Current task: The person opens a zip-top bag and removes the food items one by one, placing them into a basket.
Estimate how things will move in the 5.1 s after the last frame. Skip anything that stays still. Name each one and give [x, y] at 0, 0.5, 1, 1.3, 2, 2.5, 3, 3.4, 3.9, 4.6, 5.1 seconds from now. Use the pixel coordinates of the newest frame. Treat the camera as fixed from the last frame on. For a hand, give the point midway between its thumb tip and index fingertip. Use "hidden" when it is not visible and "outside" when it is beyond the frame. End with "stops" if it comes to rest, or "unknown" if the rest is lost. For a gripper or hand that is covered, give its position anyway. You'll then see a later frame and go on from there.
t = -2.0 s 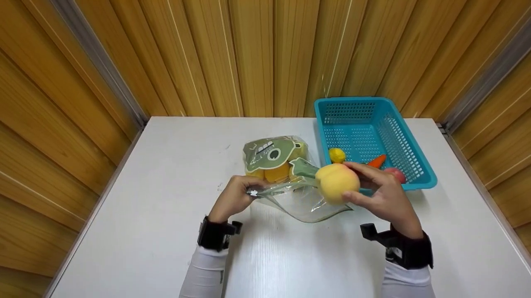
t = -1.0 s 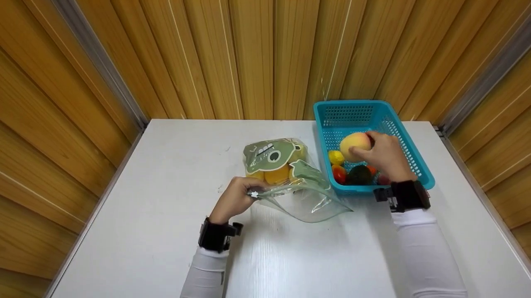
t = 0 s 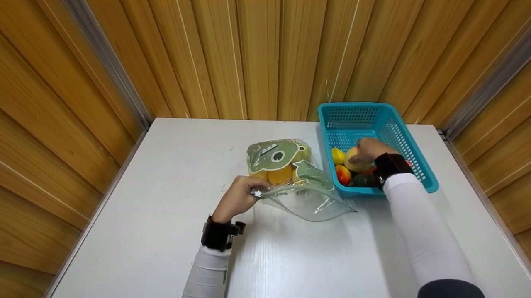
right hand: [358, 157] [359, 154] [351, 149] [342, 158] [319, 202] [316, 211] [305, 207] [303, 198] [302, 191] [302, 197] [306, 196]

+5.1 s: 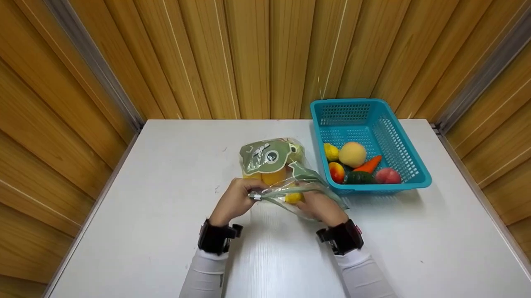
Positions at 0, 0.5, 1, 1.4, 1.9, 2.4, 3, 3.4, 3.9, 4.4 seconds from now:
yellow pear: [295, 195] [293, 198] [294, 198] [295, 199] [296, 201] [302, 201] [310, 200] [311, 200] stops
right hand: [300, 194] [297, 194] [297, 195] [299, 204] [298, 206] [307, 206] [313, 203] [315, 202] [318, 201] [320, 200]

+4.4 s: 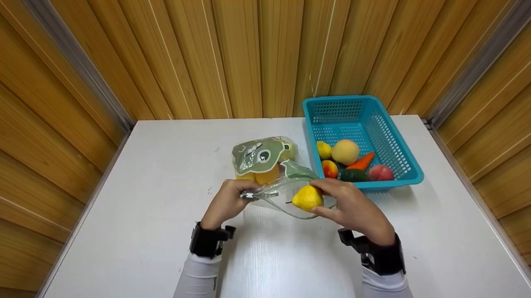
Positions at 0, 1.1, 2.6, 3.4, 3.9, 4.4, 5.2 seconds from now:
yellow pear: [308, 198] [326, 183] [372, 137] [367, 148] stops
right hand: [313, 199] [336, 186] [376, 140] [371, 147] [373, 150] [366, 141] [328, 154]

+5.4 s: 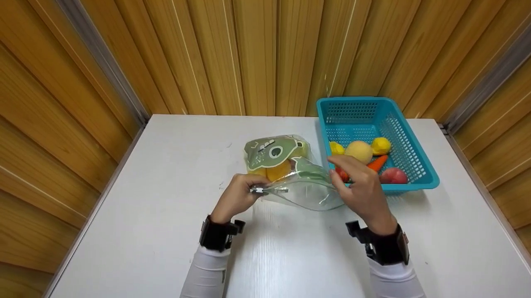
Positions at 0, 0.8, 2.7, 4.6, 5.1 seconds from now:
orange: [278, 170] [278, 170] [278, 170] [284, 180] [296, 193]
right hand: [335, 168] [315, 203] unknown

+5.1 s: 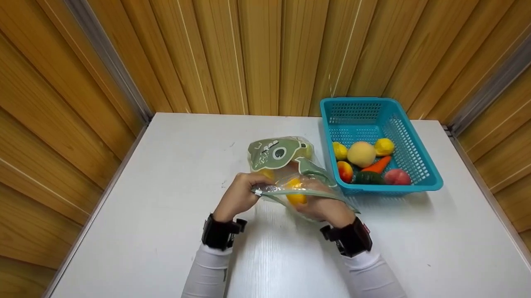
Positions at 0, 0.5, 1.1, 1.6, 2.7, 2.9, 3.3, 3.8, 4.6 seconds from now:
orange: [298, 192] [306, 202] [309, 205] [314, 207] [329, 209] [336, 206] [348, 190] [355, 149] [348, 122]
right hand: [299, 196] [310, 203] [312, 209] [316, 210] [330, 210] [338, 207] [352, 190] [360, 148] [351, 122]

